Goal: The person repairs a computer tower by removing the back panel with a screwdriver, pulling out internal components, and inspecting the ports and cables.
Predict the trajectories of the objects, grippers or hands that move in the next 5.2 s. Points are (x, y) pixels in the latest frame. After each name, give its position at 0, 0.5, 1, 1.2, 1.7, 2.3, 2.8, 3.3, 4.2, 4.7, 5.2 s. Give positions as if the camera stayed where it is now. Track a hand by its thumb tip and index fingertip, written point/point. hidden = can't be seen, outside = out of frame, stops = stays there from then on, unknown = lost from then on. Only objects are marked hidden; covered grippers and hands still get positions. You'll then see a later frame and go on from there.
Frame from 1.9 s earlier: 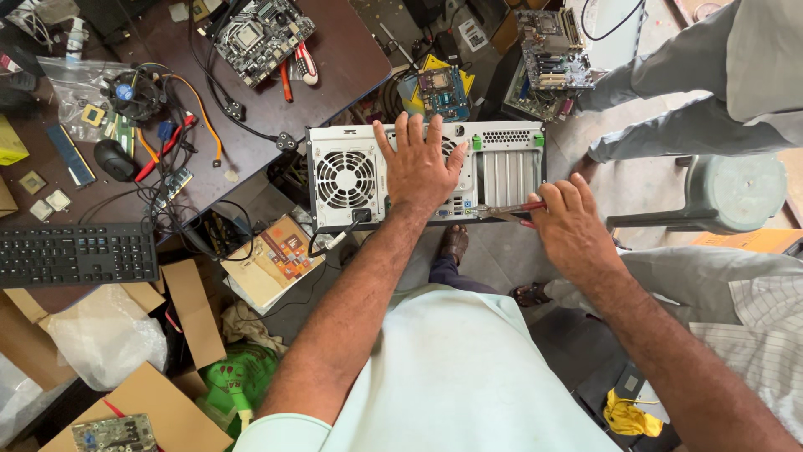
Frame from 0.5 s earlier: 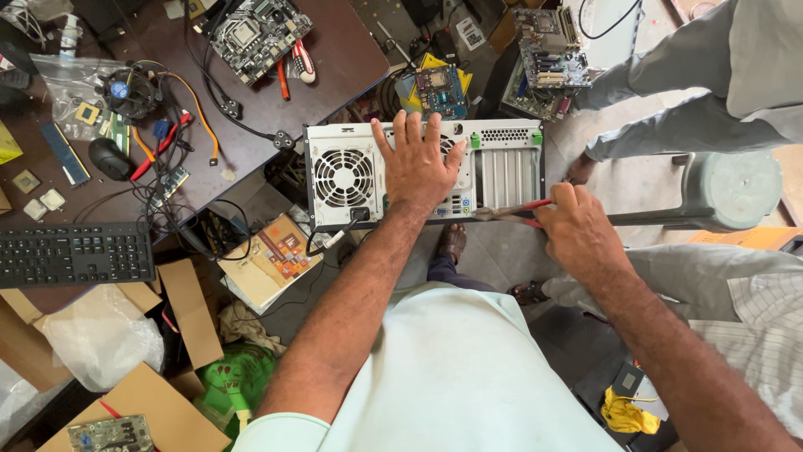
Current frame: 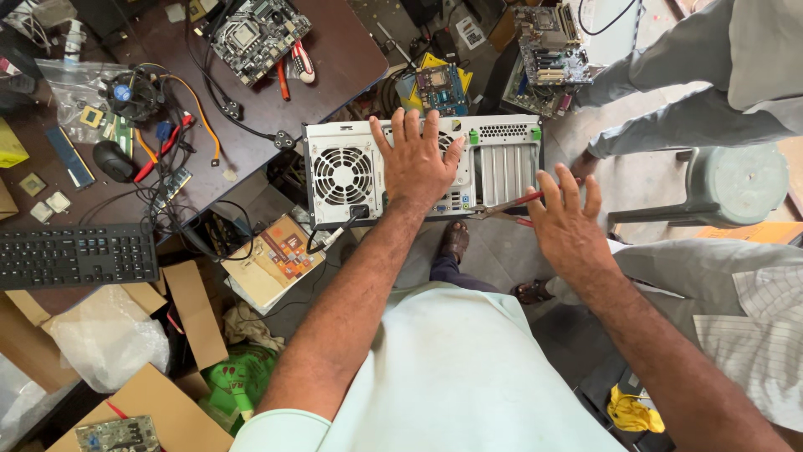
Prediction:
red-handled pliers: (508, 208) (501, 201) (499, 202) (496, 201) (490, 209) (488, 197) (488, 191) (502, 186) (512, 205) stops
left hand: (461, 141)/(430, 112) (461, 142)/(430, 113) (461, 143)/(430, 113) (461, 142)/(431, 113) (456, 148)/(427, 120) (455, 137)/(423, 109) (453, 131)/(419, 102) (455, 134)/(423, 104) (531, 218)/(535, 227) (527, 204)/(532, 209) (520, 204)/(526, 209)
right hand: (543, 220)/(532, 189) (530, 210)/(526, 178) (526, 210)/(520, 175) (526, 211)/(517, 174) (526, 216)/(524, 193) (514, 206)/(524, 202) (520, 201)/(521, 198) (539, 198)/(534, 198) (545, 234)/(547, 222) (550, 202)/(536, 198) (551, 188)/(515, 189)

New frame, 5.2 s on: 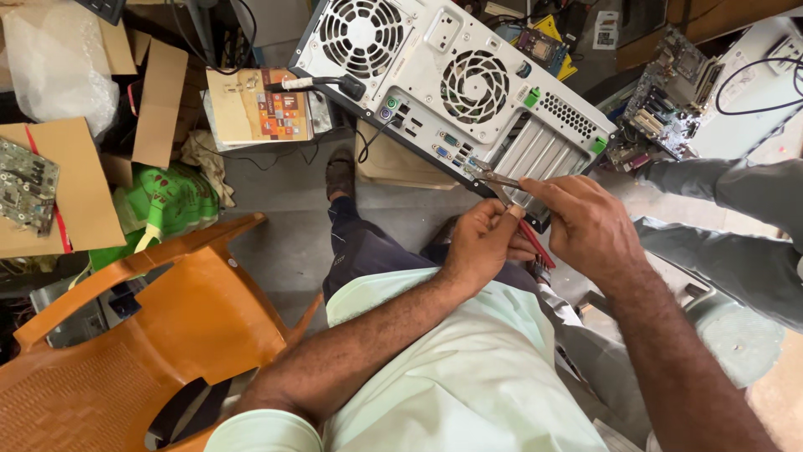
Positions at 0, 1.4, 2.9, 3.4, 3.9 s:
red-handled pliers: (508, 195) (509, 181) (506, 207) (495, 234) (487, 239)
left hand: (517, 209)/(519, 221) (521, 201)/(539, 209) (510, 238)/(507, 244) (495, 272)/(487, 254) (488, 274)/(482, 265)
right hand: (561, 210)/(525, 181) (542, 245)/(523, 169) (531, 235)/(524, 201) (520, 256)/(522, 232) (511, 272)/(513, 241)

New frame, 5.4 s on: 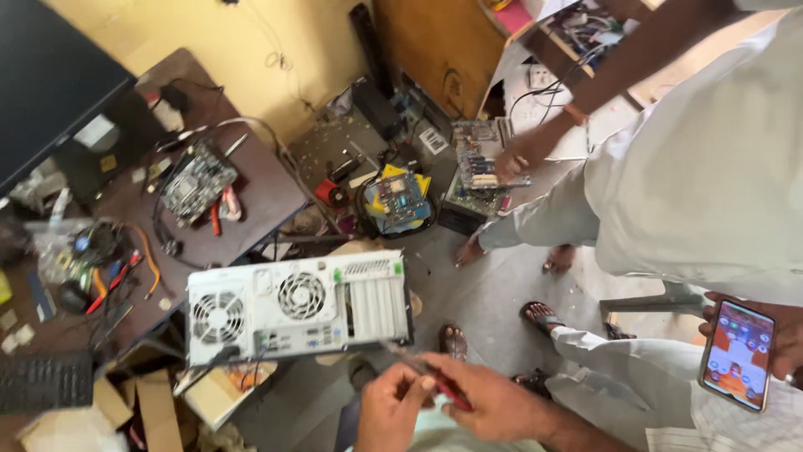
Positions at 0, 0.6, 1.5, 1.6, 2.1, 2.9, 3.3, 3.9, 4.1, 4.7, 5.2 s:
red-handled pliers: (427, 373) (411, 388) (335, 417) (311, 438) outside (159, 315) (135, 271) (109, 299) stops
left hand: (427, 378)/(421, 386) (312, 377)/(283, 348) (299, 396)/(287, 372) (309, 416)/(308, 387) (283, 448)/(302, 428) (159, 304)/(148, 306) (168, 282)/(142, 270) (113, 383)/(91, 381) (109, 390)/(74, 383) (276, 364)/(244, 315) (278, 341)/(249, 299)
right hand: (440, 417)/(414, 362) (427, 415)/(427, 360) (367, 437)/(359, 377) (349, 445)/(333, 385) outside/(271, 417) (421, 416)/(428, 388) outside (383, 408)/(389, 384) (372, 372)/(374, 353) (357, 359)/(355, 336) (359, 356)/(356, 332)

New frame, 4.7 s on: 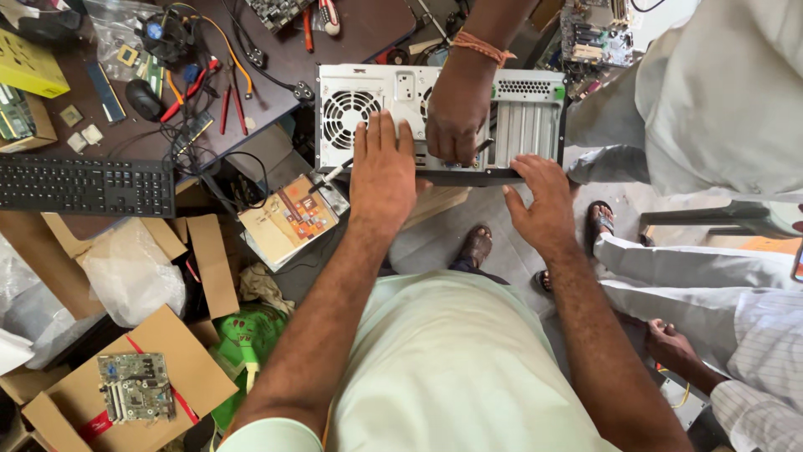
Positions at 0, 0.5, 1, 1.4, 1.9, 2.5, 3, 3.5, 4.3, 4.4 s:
metal tweezers: (482, 146) (482, 146) (482, 146) (501, 159) (527, 176) (560, 198) (508, 160) (496, 157) (493, 152) (489, 152)
left hand: (427, 183)/(404, 122) (413, 169)/(392, 116) (412, 171)/(392, 116) (416, 177)/(392, 117) (415, 173)/(393, 116) (410, 169)/(390, 119) (403, 149)/(391, 116) stops
right hand: (507, 191)/(514, 163) (507, 189)/(513, 161) (508, 188)/(513, 161) (508, 187)/(513, 161) (512, 186)/(521, 165) (541, 177)/(546, 169) (493, 157)/(492, 145) (477, 155)/(476, 143) (475, 151)/(472, 142) (472, 147)/(470, 142)

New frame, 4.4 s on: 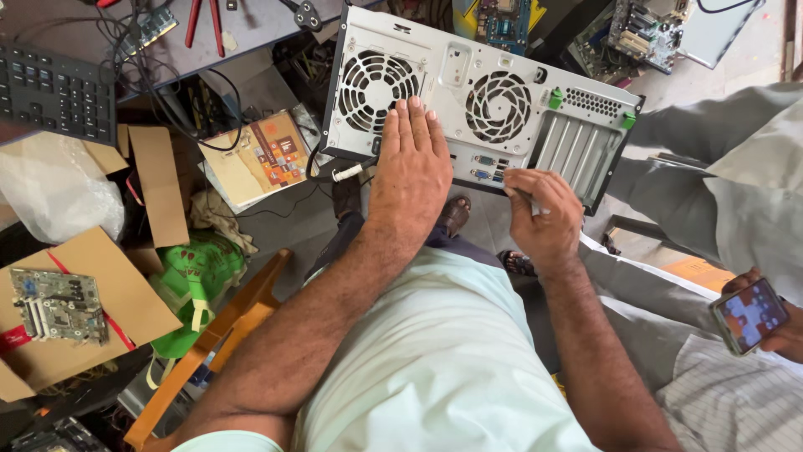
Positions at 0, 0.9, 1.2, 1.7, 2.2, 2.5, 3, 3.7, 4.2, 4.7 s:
metal tweezers: (527, 195) (566, 216) (557, 212) (550, 208) (542, 202) (549, 199) (594, 203) (581, 214) (551, 203) (550, 202)
right hand: (509, 182)/(510, 178) (529, 192)/(537, 188) (522, 194)/(533, 183) (518, 193)/(528, 179) (516, 185)/(520, 173) (522, 178)/(521, 179) (547, 186)/(554, 187) (538, 193)/(552, 183) (521, 189)/(528, 166) (524, 173)/(524, 178)

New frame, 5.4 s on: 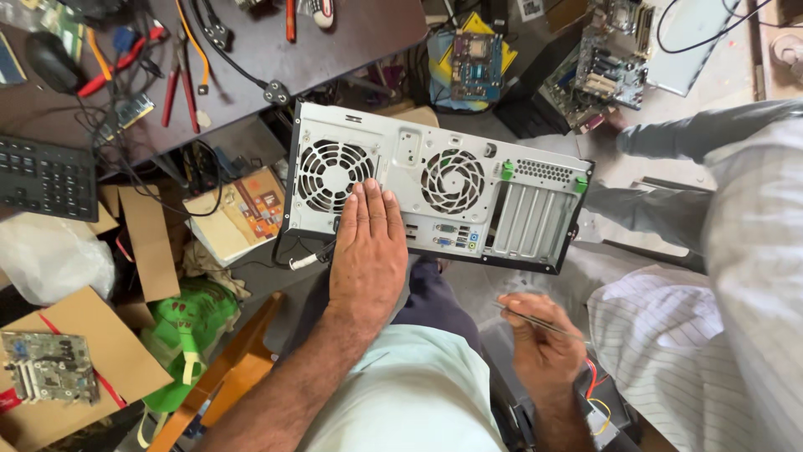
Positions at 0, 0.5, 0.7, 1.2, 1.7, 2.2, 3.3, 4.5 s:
metal tweezers: (538, 321) (547, 342) (553, 348) (499, 361) (463, 375) (395, 360) hidden hidden
left hand: (392, 235)/(385, 190) (388, 232)/(383, 187) (401, 251)/(388, 191) (509, 411)/(496, 359) (457, 389)/(436, 381) (374, 373)/(360, 365) (223, 65)/(223, 59) unknown
right hand: (512, 313)/(517, 305) (522, 334)/(526, 324) (527, 340)/(533, 329) (509, 369)/(510, 358) (477, 378)/(478, 366) (462, 358)/(462, 352) (420, 375)/(427, 374) (725, 126)/(726, 128)

